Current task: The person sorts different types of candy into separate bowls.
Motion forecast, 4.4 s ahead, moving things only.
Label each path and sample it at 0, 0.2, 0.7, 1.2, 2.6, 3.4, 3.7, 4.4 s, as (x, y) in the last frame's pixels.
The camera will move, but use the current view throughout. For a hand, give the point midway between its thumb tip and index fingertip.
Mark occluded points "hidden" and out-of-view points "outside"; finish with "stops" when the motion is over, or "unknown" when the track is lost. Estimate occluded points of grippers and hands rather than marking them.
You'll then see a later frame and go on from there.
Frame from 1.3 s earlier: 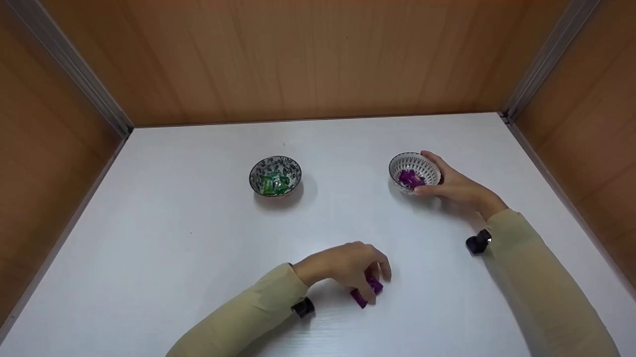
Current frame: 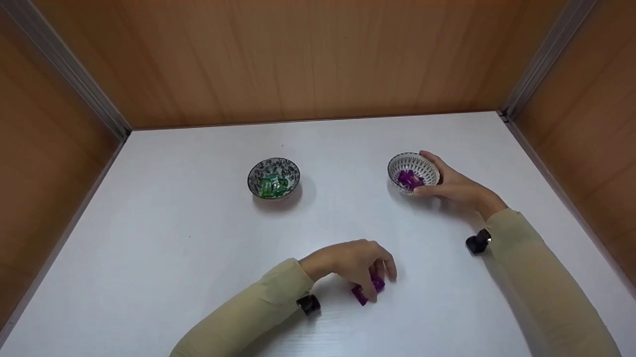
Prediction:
purple wrapped candy: (369, 290) (372, 291) (378, 288) (382, 283) (395, 218) (404, 183) (406, 170) (413, 174)
left hand: (379, 291) (382, 292) (387, 290) (392, 283) (398, 215) (400, 172) (395, 161) unknown

